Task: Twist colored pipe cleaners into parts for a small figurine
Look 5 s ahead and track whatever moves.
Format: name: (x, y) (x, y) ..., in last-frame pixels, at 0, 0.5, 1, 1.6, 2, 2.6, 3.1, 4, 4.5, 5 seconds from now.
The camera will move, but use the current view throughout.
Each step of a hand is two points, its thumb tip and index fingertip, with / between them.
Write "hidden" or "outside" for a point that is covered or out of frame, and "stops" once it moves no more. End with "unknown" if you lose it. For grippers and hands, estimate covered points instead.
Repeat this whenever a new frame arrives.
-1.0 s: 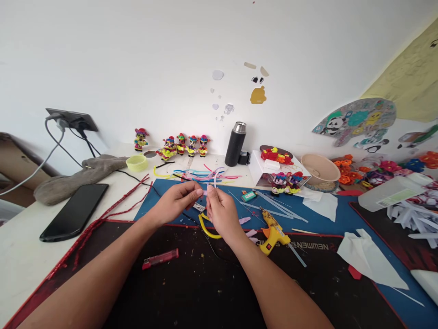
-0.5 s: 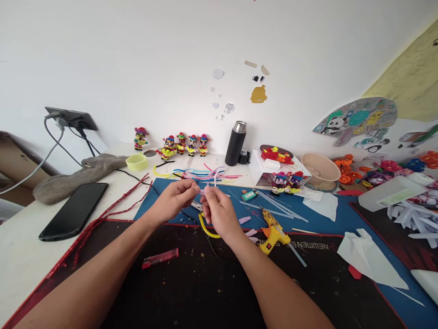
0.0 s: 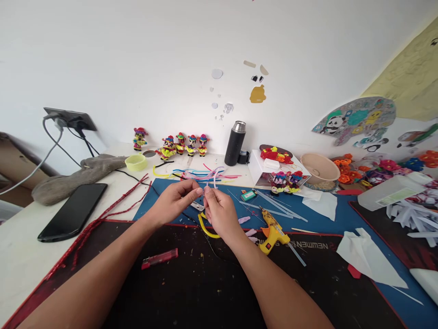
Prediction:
left hand: (204, 188)/(196, 200) (200, 184)/(189, 196) (202, 185)/(189, 198) (203, 188)/(192, 202) (204, 192)/(197, 201) (205, 194)/(197, 199) (205, 192)/(199, 198) (205, 191)/(202, 190) (202, 190)/(198, 194) (200, 191)/(201, 190)

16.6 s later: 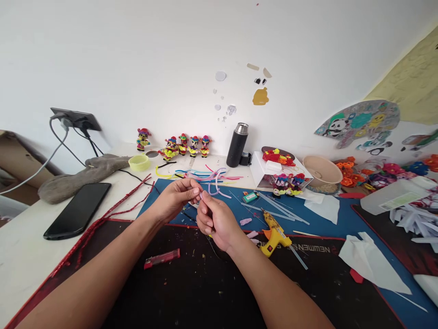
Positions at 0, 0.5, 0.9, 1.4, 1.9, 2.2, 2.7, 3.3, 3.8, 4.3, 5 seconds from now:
small lilac pipe cleaner coil: (200, 194) (199, 194) (199, 194) (197, 196) (189, 183) (199, 188) (235, 212) (241, 213) (241, 215) (244, 218) (244, 212)
left hand: (202, 190)/(200, 192) (202, 189)/(198, 194) (203, 189)/(198, 194) (202, 190)/(197, 195) (192, 176)/(190, 182) (207, 179)/(202, 184) (240, 219)/(235, 212) (242, 214)/(240, 212) (245, 223)/(243, 216) (249, 226)/(247, 221) (213, 181)/(209, 180)
right hand: (203, 189)/(204, 211) (200, 191)/(200, 213) (199, 192)/(200, 213) (196, 194)/(197, 217) (182, 212)/(188, 230) (159, 242)/(175, 246) (160, 238)/(173, 240) (158, 241)/(172, 242) (158, 242)/(167, 241) (155, 248)/(166, 245) (153, 251)/(170, 251)

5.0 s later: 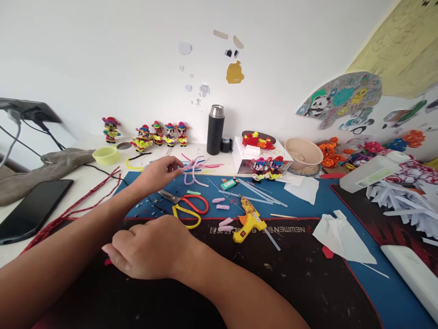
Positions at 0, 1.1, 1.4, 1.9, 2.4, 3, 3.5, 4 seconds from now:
light pink pipe cleaner: hidden (169, 164) (181, 167) (190, 144) (185, 154) (180, 165) (182, 168) (184, 157)
long lilac pipe cleaner: (194, 167) (176, 166) (178, 169) (174, 164) (188, 174) stops
hot pink pipe cleaner: (210, 165) (210, 165) (210, 165) (191, 162) (192, 167) stops
blue pipe cleaner: hidden hidden hidden hidden hidden hidden (177, 161) (191, 149)
left hand: (186, 170)/(183, 169) (153, 153)/(155, 147) (174, 167)/(180, 159) (182, 146)/(179, 151) unknown
right hand: (101, 249)/(129, 247) (107, 253)/(129, 247) (109, 253)/(130, 247) (113, 256)/(128, 248) (120, 255)/(131, 248) (127, 252)/(135, 250) stops

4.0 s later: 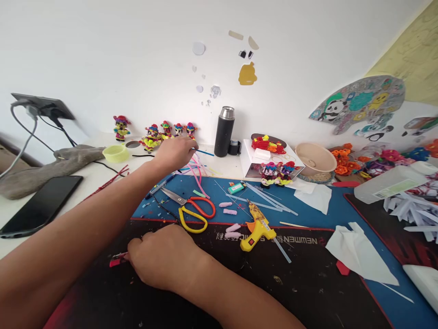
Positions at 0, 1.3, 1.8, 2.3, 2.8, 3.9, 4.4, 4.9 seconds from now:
light pink pipe cleaner: (192, 158) (157, 138) (161, 165) (176, 181) (177, 185) (165, 212) (165, 197) (163, 197)
left hand: (193, 150)/(196, 149) (153, 137)/(158, 135) (155, 164)/(159, 163) (167, 174)/(173, 180) (176, 182)/(177, 191) (165, 177)/(170, 187) (166, 184)/(175, 188) (162, 177)/(165, 191)
right hand: (131, 256)/(138, 255) (118, 256)/(135, 251) (153, 207)/(155, 215) (176, 179)/(179, 187) (180, 177)/(180, 185) (166, 187)/(171, 212) (157, 195)/(165, 222) (155, 195)/(159, 217)

